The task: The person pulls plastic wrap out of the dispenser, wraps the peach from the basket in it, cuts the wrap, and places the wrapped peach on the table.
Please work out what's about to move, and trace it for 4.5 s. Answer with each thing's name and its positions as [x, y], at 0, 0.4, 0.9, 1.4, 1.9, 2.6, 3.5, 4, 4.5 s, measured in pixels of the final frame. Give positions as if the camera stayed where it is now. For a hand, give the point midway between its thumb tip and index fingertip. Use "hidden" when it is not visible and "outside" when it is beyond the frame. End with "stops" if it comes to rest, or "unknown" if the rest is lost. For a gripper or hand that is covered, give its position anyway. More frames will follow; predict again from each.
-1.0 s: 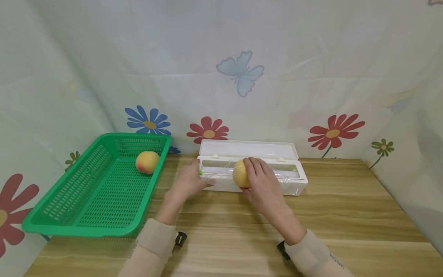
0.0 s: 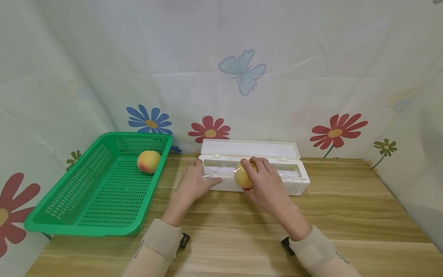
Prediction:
yellow-red peach: [245, 175] [247, 179] [250, 183] [253, 188] [254, 196] [257, 209] [259, 230] [257, 239] [254, 235]
clear plastic wrap sheet: [252, 174] [252, 178] [253, 181] [254, 185] [254, 192] [255, 200] [257, 210] [257, 212] [253, 208]
right hand: [246, 175] [248, 178] [251, 182] [253, 187] [254, 193] [256, 205] [258, 225] [256, 231] [252, 231]

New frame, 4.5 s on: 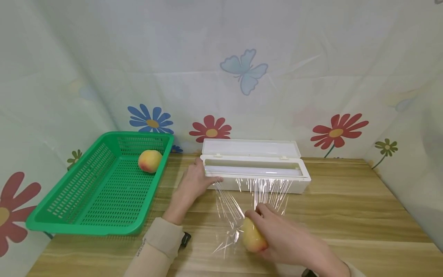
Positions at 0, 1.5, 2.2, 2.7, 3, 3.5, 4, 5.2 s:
yellow-red peach: [255, 235] [252, 220] [252, 212] [249, 205] [248, 204] [249, 201] [249, 197] [249, 203]
clear plastic wrap sheet: [255, 208] [254, 205] [255, 201] [255, 201] [255, 199] stops
right hand: [254, 230] [252, 213] [254, 207] [252, 204] [252, 205] [251, 201] [250, 192] [250, 201]

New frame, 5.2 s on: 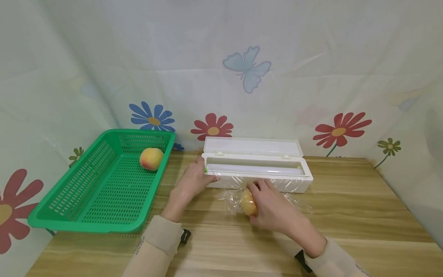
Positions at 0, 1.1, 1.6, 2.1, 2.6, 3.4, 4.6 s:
yellow-red peach: [251, 202] [251, 208] [252, 214] [251, 213] [253, 212] [254, 220] [255, 234]
clear plastic wrap sheet: [258, 195] [257, 195] [257, 199] [256, 199] [258, 199] [260, 203] [259, 211]
right hand: [252, 200] [252, 205] [252, 211] [251, 212] [253, 211] [253, 217] [254, 230]

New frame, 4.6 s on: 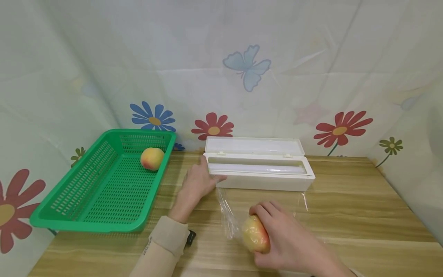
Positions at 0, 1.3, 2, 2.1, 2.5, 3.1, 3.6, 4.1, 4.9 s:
yellow-red peach: [256, 234] [253, 251] [251, 243] [251, 243] [252, 241] [253, 234] [253, 226] [254, 219] [254, 213]
clear plastic wrap sheet: [260, 211] [257, 214] [259, 213] [259, 213] [259, 214] [258, 211] [257, 209] [258, 205] [258, 201]
left hand: [219, 166] [218, 167] [215, 167] [225, 175] [237, 229] [233, 225] [234, 213] [250, 214] [253, 208]
right hand: [255, 230] [250, 244] [251, 239] [251, 238] [252, 237] [255, 229] [254, 217] [256, 210] [258, 206]

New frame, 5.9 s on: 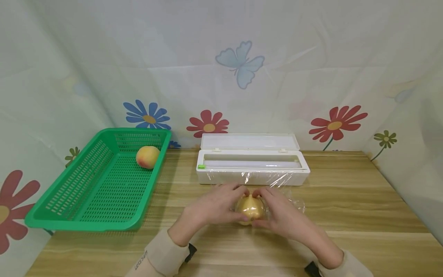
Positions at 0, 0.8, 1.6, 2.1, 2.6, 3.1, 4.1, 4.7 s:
left hand: [251, 206] [229, 172] [211, 162] [212, 163] [212, 167] [212, 166] [210, 163] [210, 163]
right hand: [254, 208] [253, 197] [222, 169] [207, 168] [211, 166] [213, 166] [237, 166] [272, 165]

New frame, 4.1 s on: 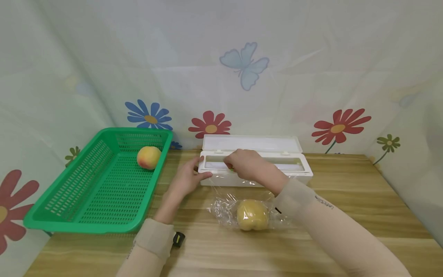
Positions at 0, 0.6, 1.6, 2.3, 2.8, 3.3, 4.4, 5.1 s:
clear plastic wrap sheet: [253, 205] [253, 205] [253, 205] [253, 206] [253, 210] [249, 211] [250, 225] [246, 218]
left hand: [212, 164] [211, 164] [213, 164] [212, 162] [214, 163] [219, 164] [243, 218] [244, 207]
right hand: [239, 168] [275, 168] [296, 176] [253, 211] [250, 213] [250, 213] [246, 206] [248, 199]

